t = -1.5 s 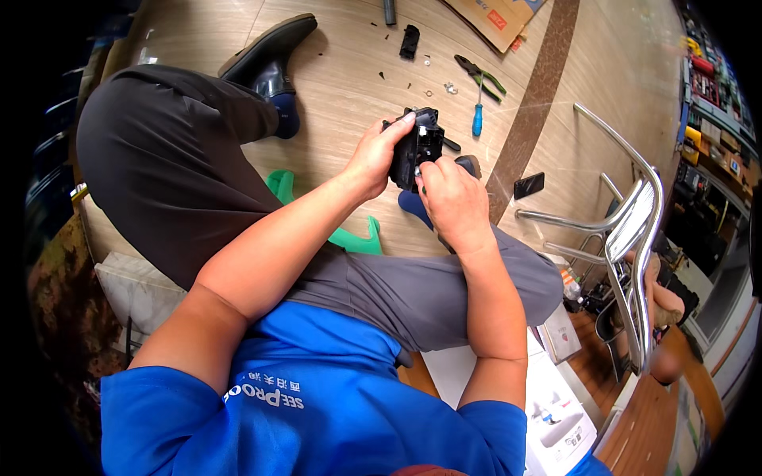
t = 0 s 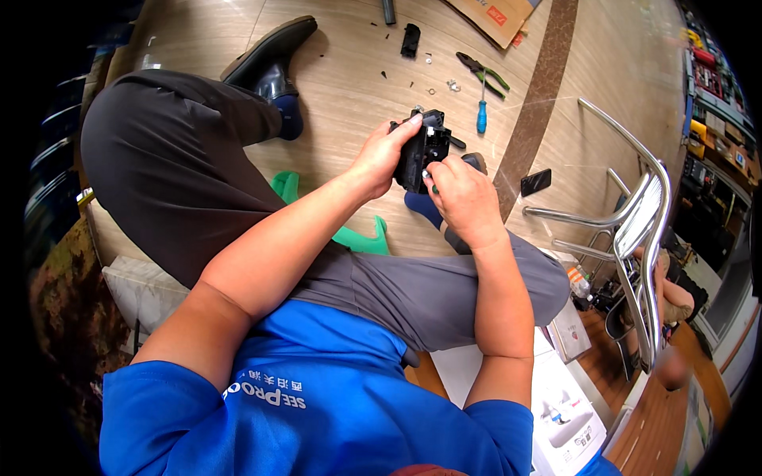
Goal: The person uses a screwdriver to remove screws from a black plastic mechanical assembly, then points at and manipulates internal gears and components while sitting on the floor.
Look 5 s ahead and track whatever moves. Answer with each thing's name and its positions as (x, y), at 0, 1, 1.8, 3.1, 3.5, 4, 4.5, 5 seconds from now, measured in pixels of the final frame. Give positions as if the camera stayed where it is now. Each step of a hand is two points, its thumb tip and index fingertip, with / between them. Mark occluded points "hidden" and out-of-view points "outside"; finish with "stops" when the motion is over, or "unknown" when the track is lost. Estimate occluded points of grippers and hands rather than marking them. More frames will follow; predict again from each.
black plastic mechanical assembly: (423, 150) (425, 153) (422, 151) (404, 136) (391, 134) (389, 133) (403, 142) (402, 153)
small green-handled screwdriver: (433, 188) (437, 193) (435, 189) (443, 133) (413, 109) (424, 102) (428, 175) hidden
left hand: (415, 116)/(422, 132) (423, 119)/(425, 137) (420, 120)/(423, 138) (380, 105)/(406, 114) (370, 106)/(385, 115) (368, 106)/(388, 113) (395, 111)/(399, 125) (406, 121)/(410, 132)
right hand: (429, 182)/(432, 171) (430, 188)/(437, 178) (426, 187)/(434, 178) (437, 133)/(441, 127) (408, 109)/(413, 107) (414, 100)/(420, 91) (421, 171)/(423, 162) (423, 175)/(423, 177)

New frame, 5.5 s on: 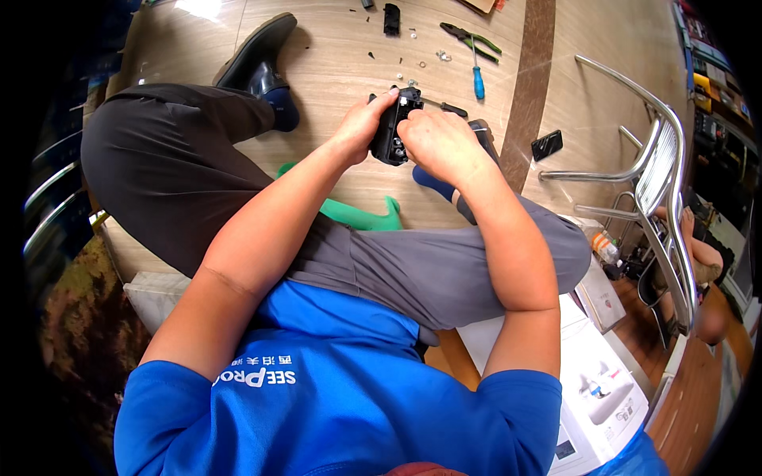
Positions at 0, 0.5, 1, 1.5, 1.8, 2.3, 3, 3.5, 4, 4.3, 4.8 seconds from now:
black plastic mechanical assembly: (394, 125) (392, 122) (404, 119) (405, 120) (399, 136) (395, 149) (393, 155) (397, 149) (394, 154) (393, 154) (402, 133)
small green-handled screwdriver: hidden hidden (439, 121) (419, 134) (417, 138) (415, 144) (411, 153) (415, 145) (413, 141) (410, 142) (424, 133)
left hand: (396, 90)/(403, 106) (395, 89)/(399, 104) (398, 88)/(399, 105) (402, 86)/(396, 104) (413, 98)/(409, 116) (413, 105)/(416, 123) (418, 110)/(423, 130) (415, 104)/(421, 123) (413, 105)/(422, 122) (413, 106)/(424, 121) (402, 93)/(414, 109)
right hand: (416, 143)/(416, 142) (414, 140)/(413, 140) (428, 126)/(433, 116) (423, 138)/(425, 134) (424, 144)/(424, 146) (417, 146)/(418, 148) (413, 152)/(416, 151) (418, 148)/(419, 145) (410, 150)/(415, 141) (409, 150)/(415, 144) (416, 138)/(419, 129)

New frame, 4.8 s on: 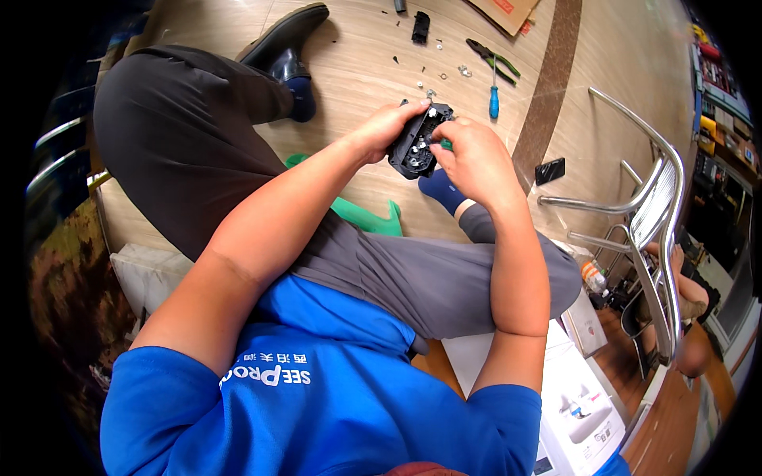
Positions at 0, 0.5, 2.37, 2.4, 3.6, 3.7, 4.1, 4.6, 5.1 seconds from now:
black plastic mechanical assembly: (419, 140) (422, 131) (427, 131) (427, 131) (418, 113) (419, 112) (419, 107) (421, 112) (422, 114)
small green-handled screwdriver: (444, 144) (435, 146) (459, 134) (459, 134) (430, 137) (437, 134) (467, 120) (466, 128) (450, 127)
left hand: (426, 101)/(434, 119) (421, 93)/(437, 108) (427, 92)/(442, 109) (428, 92)/(442, 110) (409, 80)/(414, 97) (410, 79)/(411, 95) (405, 73)/(416, 86) (409, 78)/(428, 88) (412, 78)/(422, 91)
right hand: (436, 148)/(439, 140) (427, 149)/(428, 139) (471, 110)/(460, 115) (472, 110)/(460, 115) (428, 143)/(438, 139) (426, 145)/(437, 139) (463, 110)/(462, 110) (495, 101)/(484, 106) (464, 106)/(463, 111)

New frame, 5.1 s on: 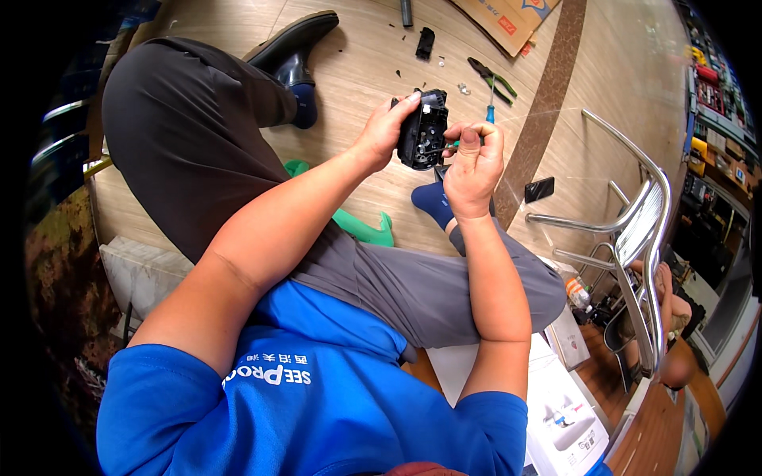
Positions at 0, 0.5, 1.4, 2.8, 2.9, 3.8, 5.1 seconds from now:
black plastic mechanical assembly: (423, 130) (421, 129) (418, 127) (376, 93) (377, 93) (371, 93) (369, 99)
small green-handled screwdriver: (451, 145) (447, 143) (452, 145) (430, 126) (428, 126) (425, 117) (397, 112)
small metal lever plate: hidden hidden hidden (428, 119) (426, 120) (400, 95) (400, 95)
right hand: (466, 126)/(464, 130) (458, 121)/(457, 128) (489, 120)/(472, 127) (445, 117)/(441, 117) (441, 116)/(438, 115) (440, 108)/(438, 108) (390, 115)/(402, 114)

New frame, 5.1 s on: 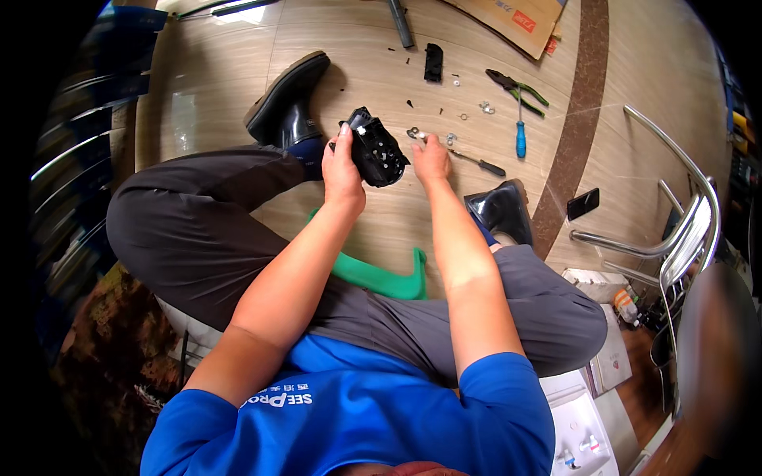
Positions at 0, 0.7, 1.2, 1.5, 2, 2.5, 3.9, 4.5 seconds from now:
black plastic mechanical assembly: (375, 149) (378, 151) (378, 151) (380, 148) (405, 151) (425, 169) (439, 172) (433, 178)
small green-handled screwdriver: (421, 139) hidden hidden hidden (583, 236) (503, 229) (459, 219) (452, 225)
left hand: (344, 127)/(355, 133) (346, 129)/(356, 135) (345, 128)/(361, 132) (348, 126)/(363, 128) (368, 123)/(403, 124) (397, 134)/(433, 138) (419, 151)/(425, 139) (414, 148)/(428, 146)
right hand: (414, 144)/(427, 141) (462, 122)/(469, 115) (429, 126)/(431, 123) (450, 130)/(459, 122) (569, 216)/(562, 213) (484, 216)/(488, 207) (444, 211)/(449, 193) (439, 217)/(444, 199)

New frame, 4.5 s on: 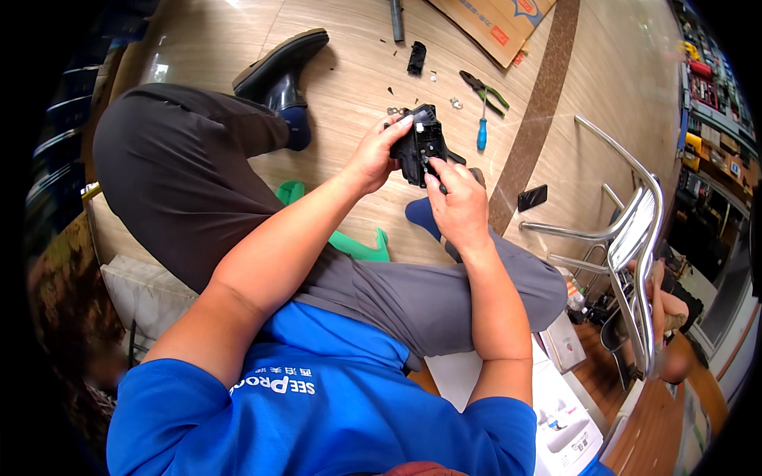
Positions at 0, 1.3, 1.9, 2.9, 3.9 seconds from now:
black plastic mechanical assembly: (420, 146) (418, 147) (419, 147) (427, 148) (438, 159)
small green-handled screwdriver: (439, 184) (461, 187) (460, 185) (466, 184) (478, 184)
left hand: (409, 118)/(417, 120) (403, 113)/(428, 123) (401, 115)/(423, 124) (401, 110)/(438, 123) (414, 116)/(454, 130)
right hand: (428, 177)/(433, 162) (449, 179)/(451, 164) (451, 177)/(450, 163) (449, 174)/(456, 156) (463, 170)/(472, 190)

